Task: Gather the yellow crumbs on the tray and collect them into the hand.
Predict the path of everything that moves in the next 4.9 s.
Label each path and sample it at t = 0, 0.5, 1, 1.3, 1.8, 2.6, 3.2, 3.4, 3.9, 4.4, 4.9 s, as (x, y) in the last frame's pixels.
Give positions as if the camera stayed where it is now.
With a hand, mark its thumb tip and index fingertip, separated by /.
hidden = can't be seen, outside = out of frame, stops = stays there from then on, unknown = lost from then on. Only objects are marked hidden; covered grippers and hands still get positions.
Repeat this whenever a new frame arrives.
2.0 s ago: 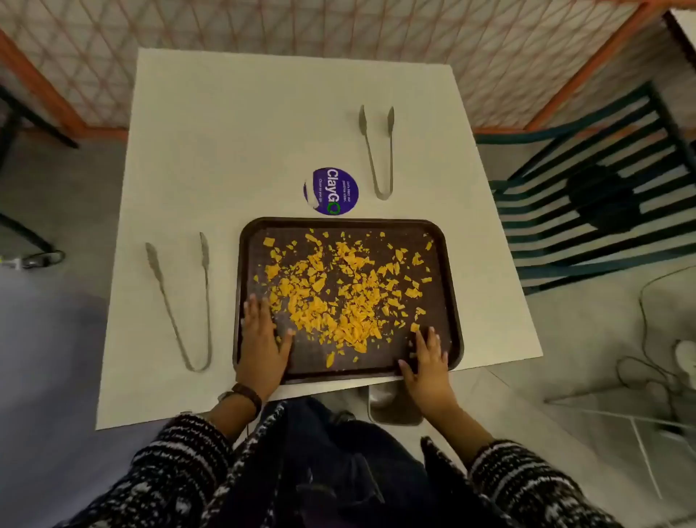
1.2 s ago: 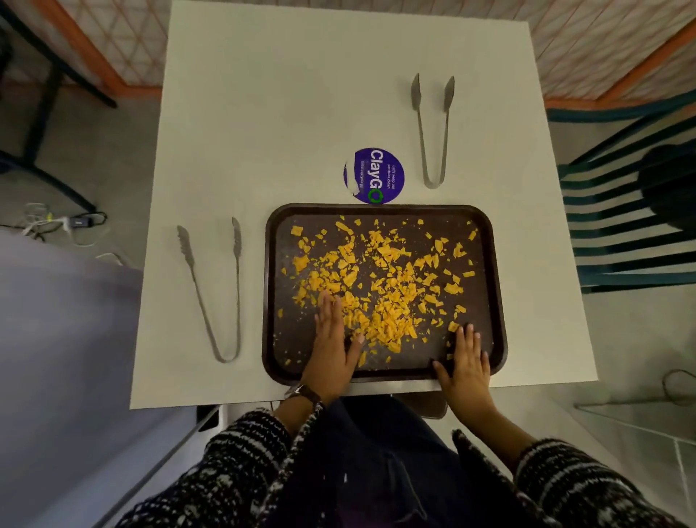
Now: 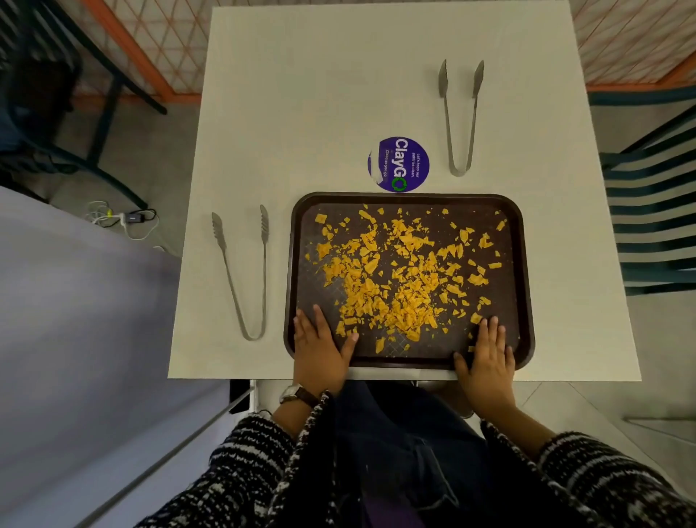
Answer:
yellow crumbs: (400, 279) (400, 279) (400, 279) (400, 279) (400, 279) (400, 279) (395, 284) (397, 283) (397, 281) (387, 285) (384, 281)
left hand: (354, 331)/(312, 303) (365, 356)/(332, 333) (322, 377)/(304, 326) (354, 372)/(325, 313) (349, 359)/(302, 333) (353, 337)/(305, 310) (345, 304)/(305, 278) (380, 327)/(347, 287) (341, 304)/(312, 271) (337, 303)/(304, 272) (340, 305)/(306, 271)
right hand: (456, 351)/(485, 320) (453, 357)/(484, 321) (439, 369)/(477, 312) (442, 363)/(476, 309) (441, 364)/(474, 311) (442, 365)/(475, 311) (442, 364)/(476, 309) (442, 364)/(478, 306) (445, 304)/(488, 284) (455, 292)/(494, 268) (428, 294)/(460, 264)

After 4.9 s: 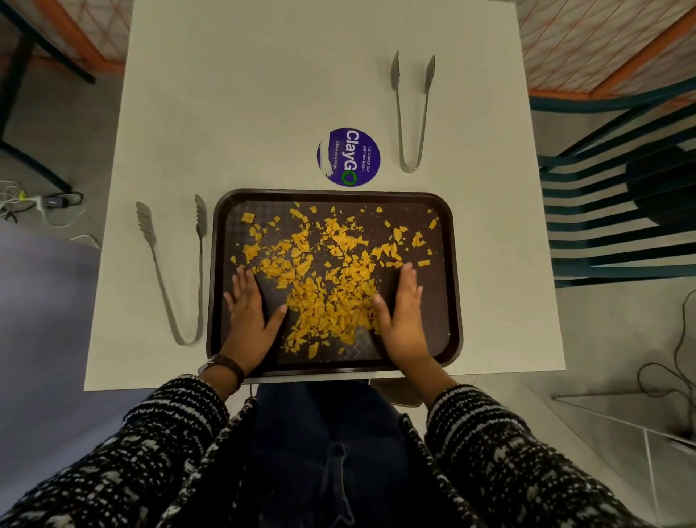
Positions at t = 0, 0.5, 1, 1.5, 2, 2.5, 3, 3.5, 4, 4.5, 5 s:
left hand: (286, 304)/(249, 268) (285, 304)/(249, 268) (276, 264)/(245, 230) (287, 260)/(254, 224) (309, 269)/(293, 232) (298, 235)/(277, 204) (283, 251)/(265, 221) stops
right hand: (376, 293)/(407, 262) (345, 292)/(376, 255) (373, 308)/(396, 277) (368, 316)/(395, 279) (374, 311)/(395, 277) (376, 310)/(393, 276) (407, 248)/(430, 225) (377, 249)/(392, 221) (377, 232)/(393, 207) (352, 243)/(363, 212) (341, 237)/(350, 205)

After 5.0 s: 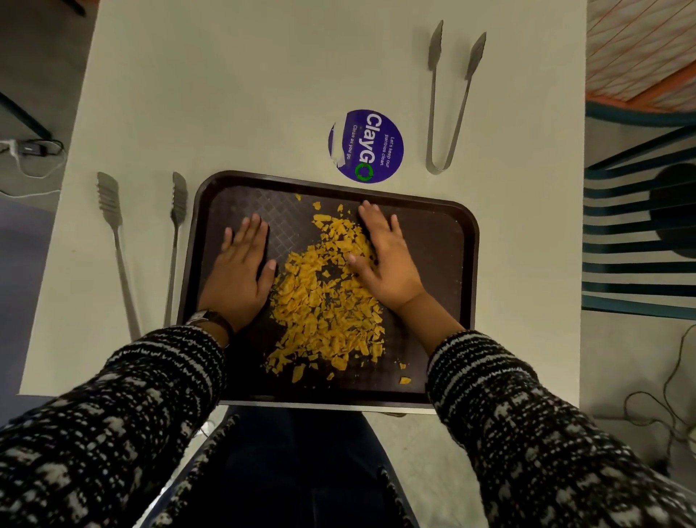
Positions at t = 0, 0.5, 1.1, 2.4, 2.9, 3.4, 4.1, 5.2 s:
yellow crumbs: (327, 299) (327, 303) (322, 310) (332, 309) (333, 311) (332, 316) (327, 320) (328, 314)
left hand: (273, 258)/(261, 218) (273, 258)/(261, 219) (273, 257)/(262, 221) (329, 249)/(331, 214) (285, 256)/(286, 221) (314, 258)/(312, 219) (284, 285)/(278, 244) (281, 385)/(281, 284)
right hand: (346, 248)/(361, 206) (338, 259)/(343, 213) (315, 271)/(313, 229) (381, 303)/(403, 265) (393, 263)/(407, 235) (376, 255)/(377, 227) (409, 296)/(411, 264) (396, 386)/(397, 301)

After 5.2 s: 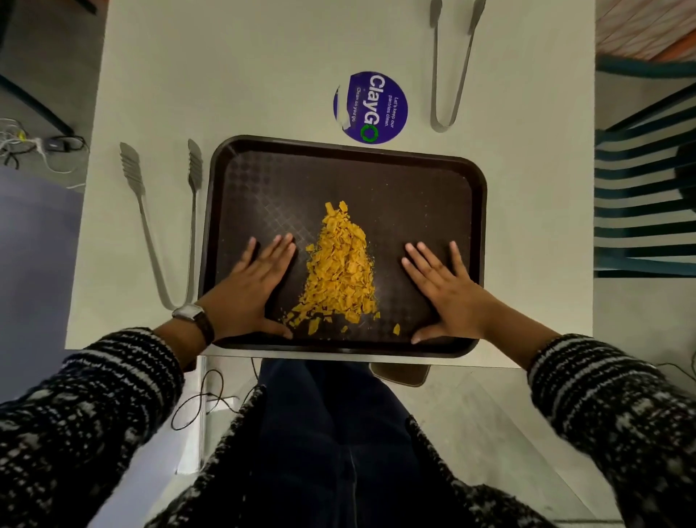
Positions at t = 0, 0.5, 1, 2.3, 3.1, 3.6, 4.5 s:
yellow crumbs: (339, 270) (346, 266) (331, 264) (341, 250) (353, 213) (343, 219) outside
left hand: (297, 335)/(293, 242) (350, 316)/(335, 227) (285, 327)/(287, 245) (330, 276)/(321, 221) (357, 241)/(359, 216) (340, 208)/(359, 201) (439, 387)/(462, 376)
right hand: (407, 337)/(406, 258) (360, 316)/(379, 232) (325, 306)/(358, 233) (358, 282)/(396, 250) (348, 239)/(359, 224) (371, 226)/(357, 210) (474, 399)/(461, 370)

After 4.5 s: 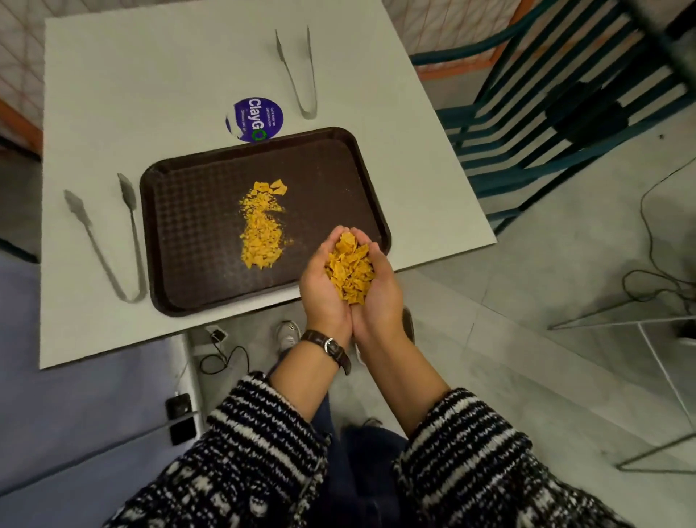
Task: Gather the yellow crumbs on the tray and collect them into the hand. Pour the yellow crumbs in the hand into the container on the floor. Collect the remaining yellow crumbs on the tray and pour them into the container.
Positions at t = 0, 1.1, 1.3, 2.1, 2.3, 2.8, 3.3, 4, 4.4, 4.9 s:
yellow crumbs: (350, 268) (400, 329) (397, 327) (397, 327) (397, 327) (397, 327) (397, 327) (297, 263) (287, 281) (282, 270)
left hand: (335, 243)/(349, 230) (385, 324)/(394, 324) (386, 322)/(392, 324) (392, 307)/(394, 317) (396, 309)/(396, 314) (369, 298)/(387, 290) (241, 241)/(257, 237) (200, 229)/(214, 227) (193, 240)/(207, 236) (196, 241)/(208, 235)
right hand: (368, 247)/(351, 231) (411, 334)/(401, 331) (409, 329)/(400, 324) (400, 323)/(395, 322) (418, 320)/(403, 320) (452, 296)/(419, 281) (307, 238)/(299, 236) (252, 185)/(257, 170) (236, 228)/(233, 224) (255, 265)/(250, 205)

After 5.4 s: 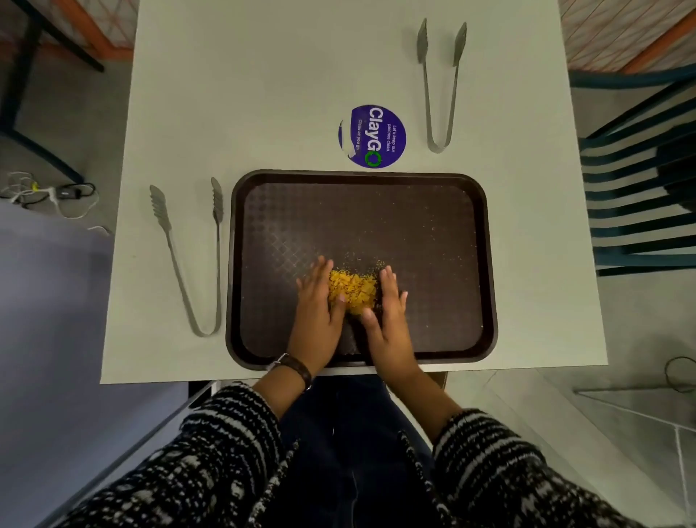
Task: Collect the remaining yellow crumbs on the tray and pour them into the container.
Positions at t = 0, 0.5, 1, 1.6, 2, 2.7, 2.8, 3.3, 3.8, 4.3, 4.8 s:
yellow crumbs: (352, 290) (356, 284) (356, 276) (391, 276) (443, 331) (430, 365) (422, 360) (400, 348) stops
left hand: (341, 290)/(330, 256) (364, 283)/(361, 260) (333, 252)/(360, 244) (384, 266)/(409, 254) (486, 394)/(503, 367) (447, 375)/(457, 372) (434, 364)/(442, 365) (422, 352)/(432, 358) (429, 354)/(435, 352) (438, 360)/(448, 362) (522, 474)/(520, 449)
right hand: (361, 304)/(381, 269) (352, 284)/(361, 267) (395, 260)/(361, 248) (460, 285)/(413, 263) (575, 419)/(509, 374) (490, 385)/(461, 376) (477, 374)/(452, 369) (441, 366)/(423, 362) (431, 363)/(429, 351) (443, 382)/(441, 365) (529, 485)/(510, 454)

